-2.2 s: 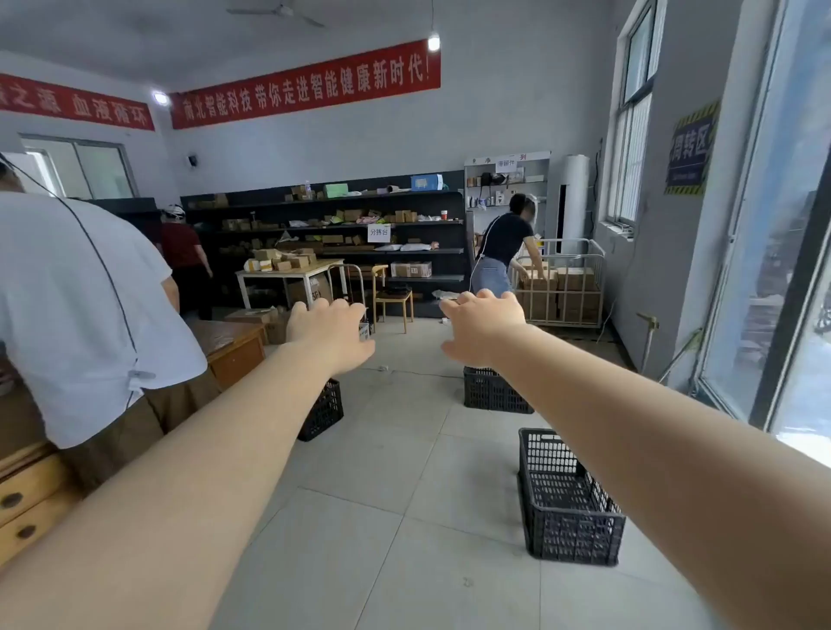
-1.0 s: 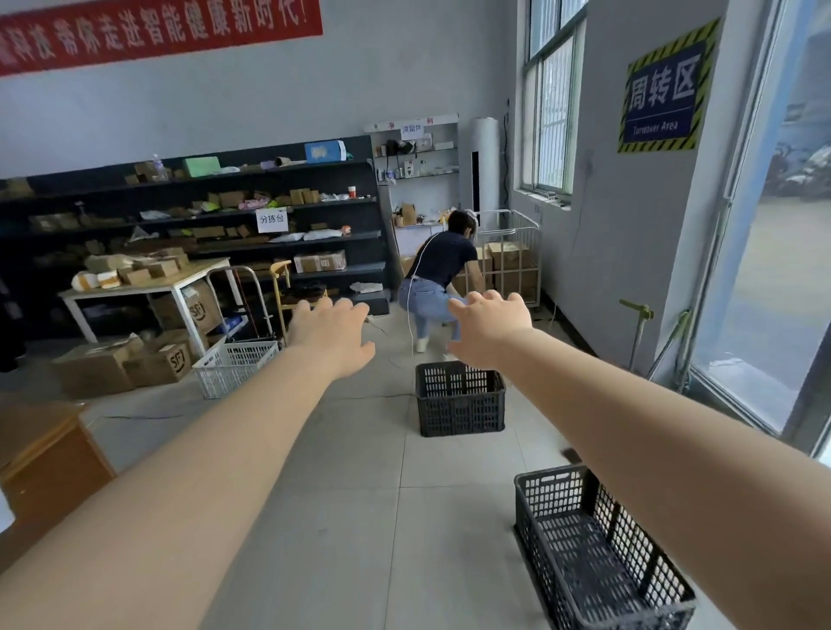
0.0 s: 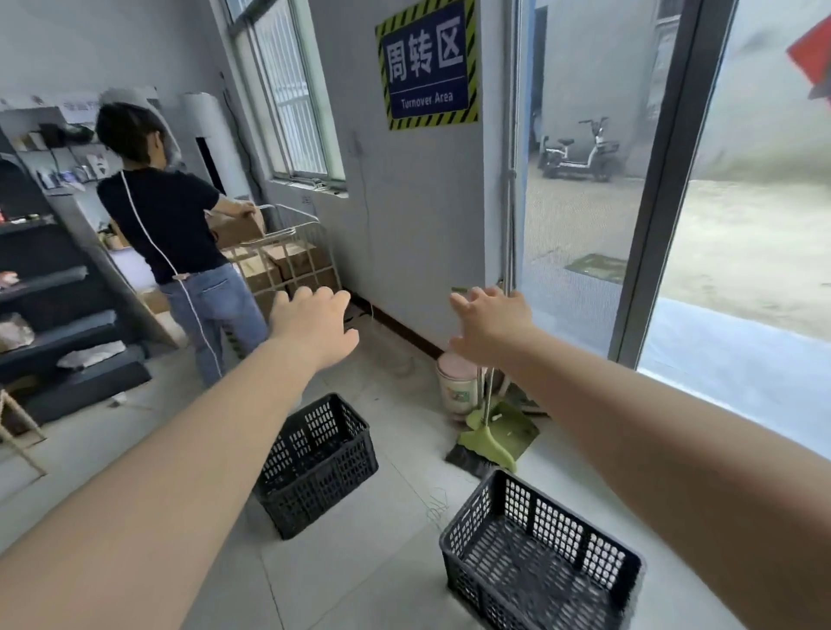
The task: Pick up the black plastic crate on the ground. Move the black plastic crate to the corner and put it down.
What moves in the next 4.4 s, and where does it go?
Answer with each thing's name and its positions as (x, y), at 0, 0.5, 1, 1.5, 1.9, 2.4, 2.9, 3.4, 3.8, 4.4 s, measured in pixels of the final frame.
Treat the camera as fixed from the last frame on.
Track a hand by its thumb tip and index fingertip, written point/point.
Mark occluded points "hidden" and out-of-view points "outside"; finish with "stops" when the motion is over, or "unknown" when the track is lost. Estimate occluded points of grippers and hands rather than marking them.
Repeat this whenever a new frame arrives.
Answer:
black plastic crate: (539, 561) (539, 561) (539, 561) (539, 561) (539, 561) (541, 576) (537, 574) (527, 551) (535, 494) (596, 479)
left hand: (355, 323)/(343, 295) (442, 283)/(435, 262) (507, 315)/(508, 300) (505, 438)/(508, 432) (489, 500)/(493, 490) (482, 503)/(476, 509) (480, 490)/(479, 516) (482, 451)/(476, 478) (489, 388)/(482, 413) (555, 347)/(542, 376)
right hand: (447, 333)/(452, 298) (510, 299)/(517, 277) (578, 345)/(593, 333) (581, 501)/(600, 497) (578, 595)/(597, 589) (625, 616)/(642, 629) (632, 609)/(618, 623) (637, 585)/(616, 603) (659, 528)/(632, 550) (796, 574)/(731, 585)

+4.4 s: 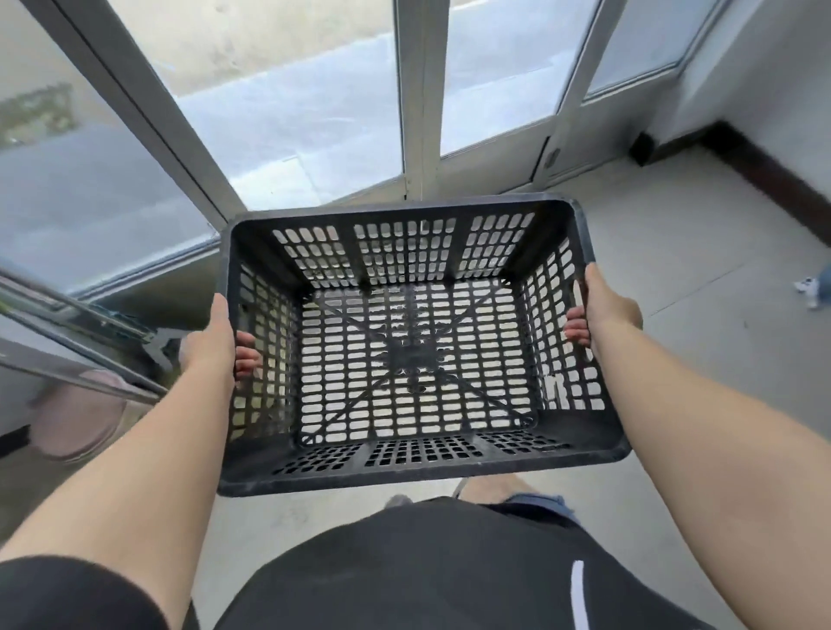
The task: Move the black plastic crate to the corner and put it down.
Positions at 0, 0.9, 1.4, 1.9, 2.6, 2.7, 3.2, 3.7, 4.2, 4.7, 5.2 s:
black plastic crate: (413, 351) (616, 176) (704, 86) (806, 24) outside outside outside outside (797, 145) (785, 159) outside
left hand: (214, 290)/(252, 338) (490, 83)/(486, 128) (615, 4)/(600, 42) outside outside outside outside (807, 41)/(797, 55) (752, 110)/(742, 124) (735, 128)/(728, 135) outside
right hand: (592, 263)/(571, 312) (801, 189)/(749, 230) outside/(814, 174) outside outside outside outside outside outside outside/(824, 216) outside

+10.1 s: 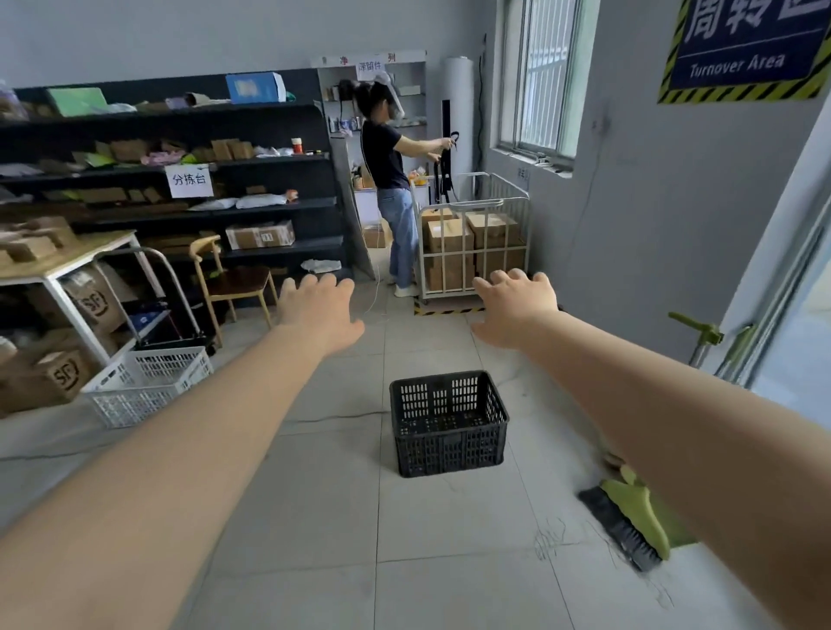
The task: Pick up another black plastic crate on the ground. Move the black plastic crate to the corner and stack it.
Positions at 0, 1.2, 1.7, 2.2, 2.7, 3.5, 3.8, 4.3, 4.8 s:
black plastic crate: (448, 423) (448, 423) (448, 423) (448, 423) (443, 425) (443, 421) (445, 390) (455, 334) (495, 310)
left hand: (362, 318)/(345, 284) (413, 247)/(406, 240) (414, 305)/(406, 304) (404, 380)/(398, 381) (386, 401)/(389, 416) (380, 399)/(394, 408) (378, 364)/(392, 373) (384, 301)/(396, 312) (439, 262)/(441, 281)
right hand: (470, 319)/(476, 280) (470, 251)/(474, 240) (477, 302)/(478, 299) (478, 375)/(483, 375) (487, 390)/(494, 397) (493, 379)/(490, 391) (498, 347)/(496, 359) (519, 290)/(515, 305) (571, 280)/(561, 293)

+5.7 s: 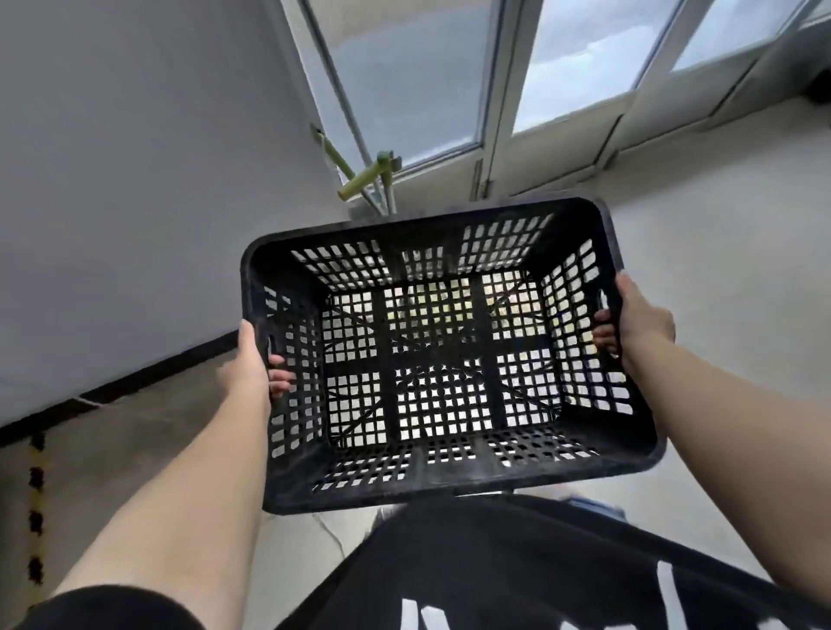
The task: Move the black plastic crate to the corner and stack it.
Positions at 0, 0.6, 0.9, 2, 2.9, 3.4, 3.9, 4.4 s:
black plastic crate: (444, 356) (673, 287) (775, 240) outside outside outside outside outside
left hand: (239, 317)/(281, 359) (507, 174)/(510, 227) (620, 123)/(611, 176) outside outside outside outside outside
right hand: (619, 270)/(599, 317) outside outside outside outside outside outside outside

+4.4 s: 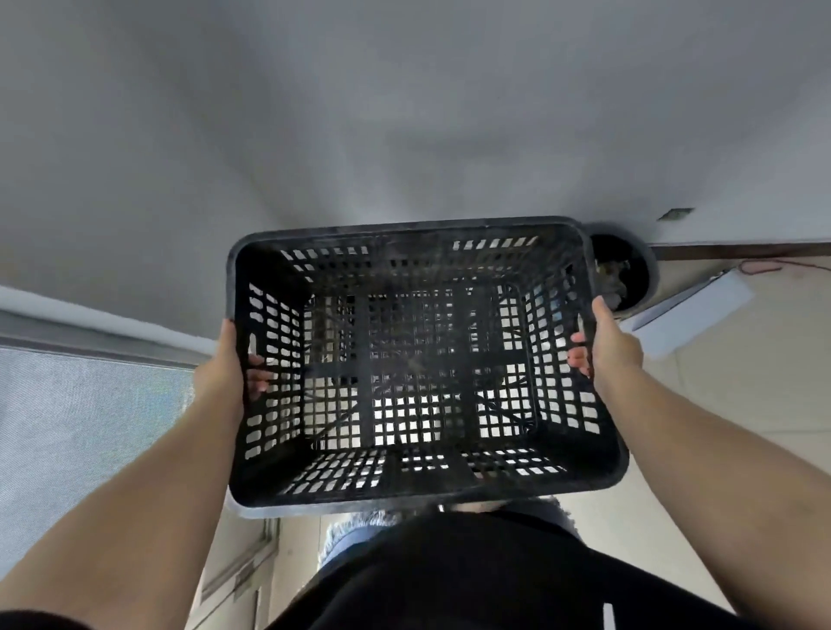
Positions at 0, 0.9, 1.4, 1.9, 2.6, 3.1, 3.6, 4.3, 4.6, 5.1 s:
black plastic crate: (418, 364) (421, 292) (410, 295) (416, 294) (393, 274) (393, 274) (393, 274) hidden hidden hidden
left hand: (230, 320)/(259, 361) (301, 278)/(321, 304) (297, 280)/(316, 305) (304, 282)/(324, 306) (335, 196)/(322, 188) outside outside unknown
right hand: (596, 296)/(577, 339) (534, 264)/(519, 292) (524, 263)/(518, 293) (528, 264)/(514, 292) (462, 198)/(480, 185) outside unknown

